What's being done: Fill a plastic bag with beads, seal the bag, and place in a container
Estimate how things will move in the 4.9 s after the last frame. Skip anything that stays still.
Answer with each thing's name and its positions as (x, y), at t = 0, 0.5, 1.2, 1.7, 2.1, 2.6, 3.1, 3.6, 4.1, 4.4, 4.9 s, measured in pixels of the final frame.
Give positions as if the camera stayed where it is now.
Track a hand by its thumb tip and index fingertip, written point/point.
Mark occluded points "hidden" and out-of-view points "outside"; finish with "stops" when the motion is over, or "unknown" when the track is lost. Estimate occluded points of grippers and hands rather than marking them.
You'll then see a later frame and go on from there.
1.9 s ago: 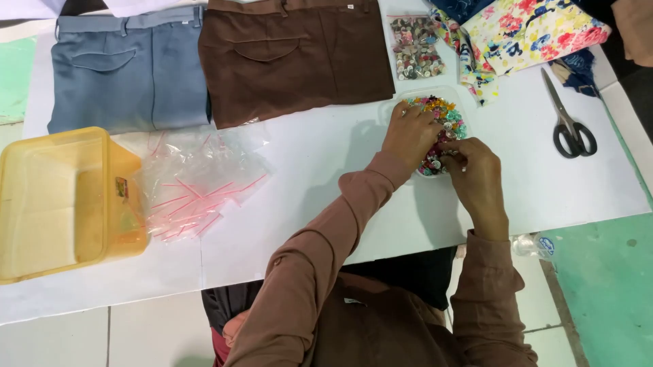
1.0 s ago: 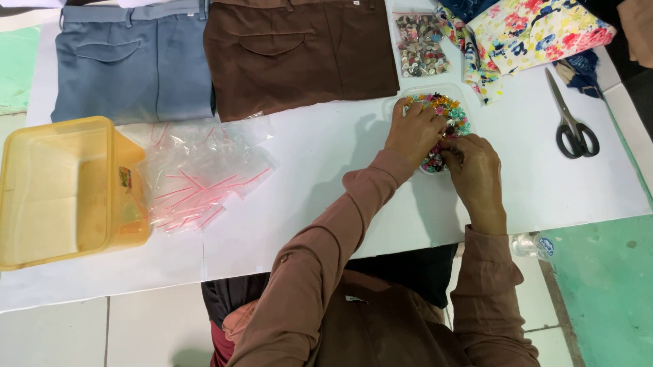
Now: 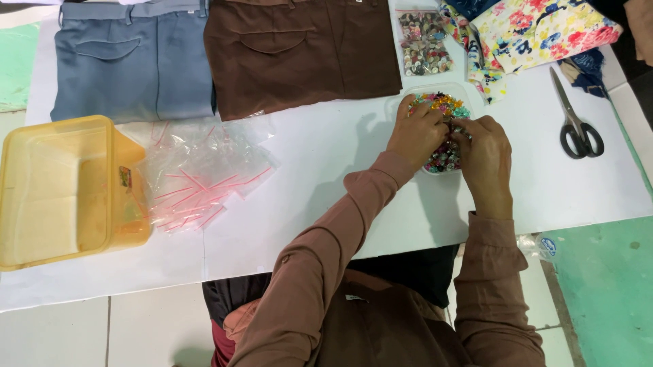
silver bead: hidden hidden (316, 154) (306, 163) (306, 163) (305, 164) hidden hidden hidden (303, 167) (315, 172)
left hand: (449, 128)/(438, 128) (448, 131)/(441, 131) (313, 154)/(313, 154) (301, 159)/(302, 159) (302, 157)/(305, 146) (314, 167)/(313, 157) (312, 161)/(314, 160) (314, 164)/(318, 159) (313, 158)/(317, 155) (311, 171)/(310, 157) (318, 173)/(317, 158)
right hand: (456, 134)/(456, 123) (453, 134)/(453, 127) (343, 150)/(340, 148) (329, 167)/(320, 157) (332, 164)/(323, 154) (327, 169)/(324, 166) (327, 164)/(319, 158) (325, 160)/(322, 163) (334, 155)/(323, 154) (331, 173)/(327, 158) (334, 176)/(328, 158)

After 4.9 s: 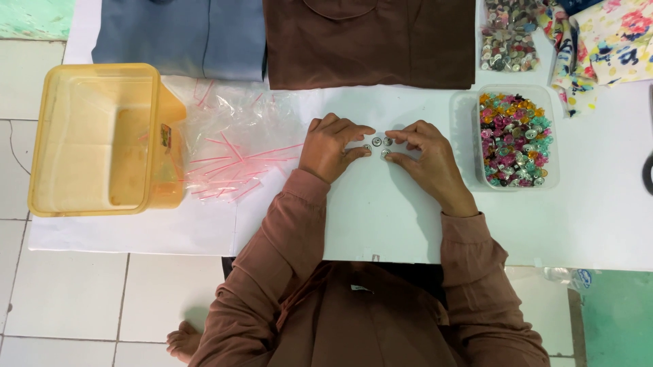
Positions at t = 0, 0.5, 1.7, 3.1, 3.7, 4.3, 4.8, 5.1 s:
silver bead: (377, 142) (375, 140) (375, 139) (380, 125) stops
silver bead: (388, 141) (384, 139) (385, 140) (389, 125) stops
silver bead: (366, 148) (377, 149) hidden (380, 135) stops
silver bead: (385, 154) (384, 149) hidden (392, 135) stops
left hand: (369, 150)/(372, 133) (376, 151)/(378, 135) (374, 146)/(376, 137) (495, 136)/(509, 117) (513, 122)/(512, 112) (491, 102)/(489, 100) (384, 111)/(382, 113) (383, 118)/(386, 120)
right hand: (387, 156)/(386, 135) (388, 152)/(384, 132) (389, 148)/(387, 136) (557, 126)/(565, 105) (535, 128)/(539, 120) (502, 111)/(504, 100) (412, 116)/(404, 111) (406, 128)/(400, 118)

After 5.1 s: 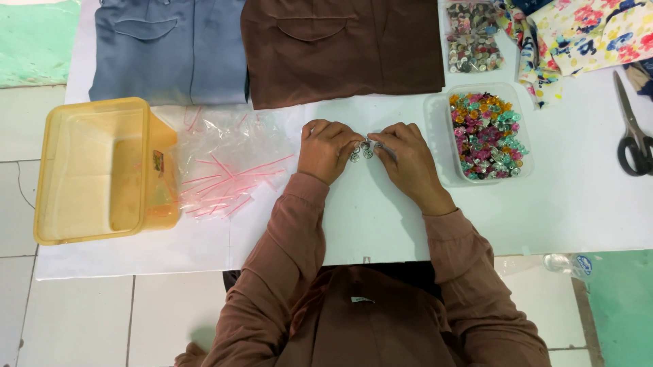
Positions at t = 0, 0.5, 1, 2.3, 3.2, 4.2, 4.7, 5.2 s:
silver bead: hidden hidden hidden hidden hidden (413, 129) (382, 142) (378, 150)
left hand: (357, 140)/(359, 141) (368, 158)/(366, 147) (364, 157)/(364, 150) (358, 159)/(358, 144) (365, 157)/(368, 134) (363, 158)/(365, 135) stops
right hand: (378, 148)/(370, 140) (378, 147)/(369, 139) (378, 149)/(370, 141) (374, 155)/(366, 141) (451, 137)/(450, 121) (421, 126)/(420, 126) (385, 143)/(382, 141) (373, 158)/(368, 145)

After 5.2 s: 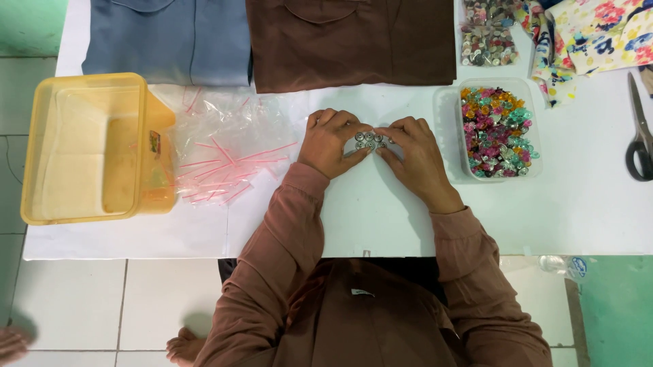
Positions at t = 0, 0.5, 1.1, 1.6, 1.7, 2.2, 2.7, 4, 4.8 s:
small clear zip bag: (289, 114) (289, 114) (294, 100) (373, 117) (378, 118) (378, 125) (368, 138) (361, 145) (357, 144)
left hand: (366, 148)/(369, 130) (308, 123)/(302, 114) (318, 109)/(313, 112) (347, 122)/(352, 116) (333, 117)/(354, 115) (357, 128)/(353, 105) (372, 142)/(371, 137) (374, 156)/(364, 117) (374, 149)/(372, 121)
right hand: (381, 147)/(377, 134) (381, 144)/(377, 131) (382, 140)/(378, 128) (389, 140)/(404, 102) (398, 134)/(412, 101) (395, 137)/(410, 105) (383, 146)/(392, 119) (374, 154)/(372, 153) (374, 148)/(364, 143)

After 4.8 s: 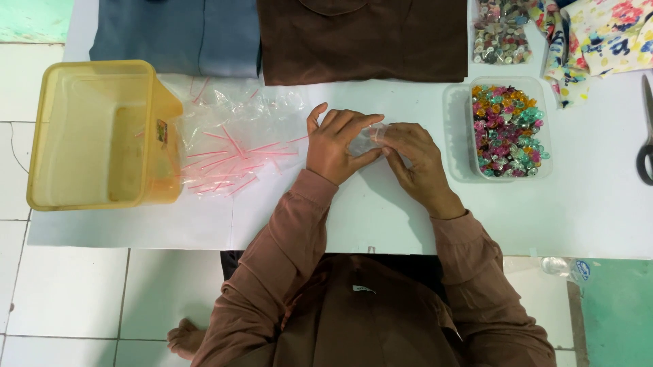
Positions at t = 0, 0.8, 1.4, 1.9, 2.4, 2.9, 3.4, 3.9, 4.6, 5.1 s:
small clear zip bag: (365, 139) (344, 115) (354, 122) (359, 124) (359, 125) (358, 128) (357, 128) (360, 130) (356, 128) (356, 126)
silver bead: (390, 143) (390, 143) (390, 143) (390, 143) (390, 143) (390, 143) (400, 142) (398, 122) hidden hidden
left hand: (382, 145)/(382, 117) (365, 121)/(351, 95) (374, 126)/(363, 99) (379, 131)/(370, 103) (377, 134)/(369, 105) (378, 138)/(370, 107) (377, 136)/(369, 106) (381, 138)/(373, 109) (375, 134)/(365, 106) (375, 133)/(365, 105)
right hand: (383, 144)/(373, 138) (414, 127)/(407, 113) (401, 135)/(392, 131) (398, 135)/(392, 132) (406, 132)/(395, 131) (405, 126)/(405, 118) (400, 141)/(395, 131) (403, 118)/(400, 116) (390, 140)/(389, 140) (391, 106)/(383, 101)

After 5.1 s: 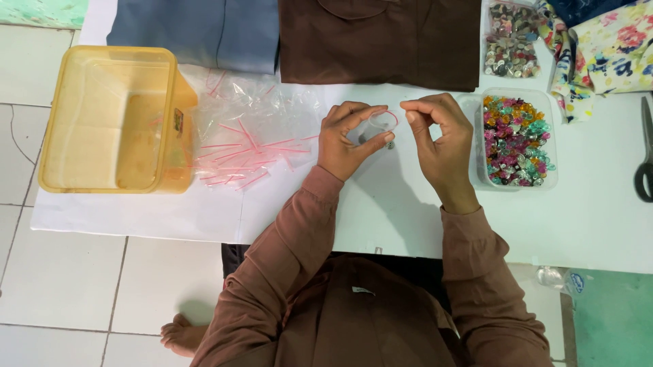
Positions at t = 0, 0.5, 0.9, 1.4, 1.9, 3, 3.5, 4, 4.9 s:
small clear zip bag: (373, 127) (370, 126) (373, 129) (373, 133) (373, 125) (372, 125) (377, 134) (381, 136) (383, 143)
silver bead: (382, 149) (382, 149) (382, 149) (382, 149) (382, 149) (381, 152) (412, 121) hidden hidden
left hand: (391, 135)/(384, 107) (390, 131)/(380, 103) (391, 135)/(386, 107) (393, 139)/(387, 113) (392, 133)/(384, 104) (389, 132)/(381, 104) (395, 141)/(391, 114) (381, 130)/(392, 122) (387, 134)/(387, 131)
right hand: (411, 108)/(404, 104) (392, 144)/(386, 145) (417, 129)/(408, 127) (401, 121)/(385, 120) (408, 146)/(398, 146) (381, 154)/(382, 151) (410, 117)/(414, 116) (384, 138)/(383, 134) (391, 133)/(390, 131)

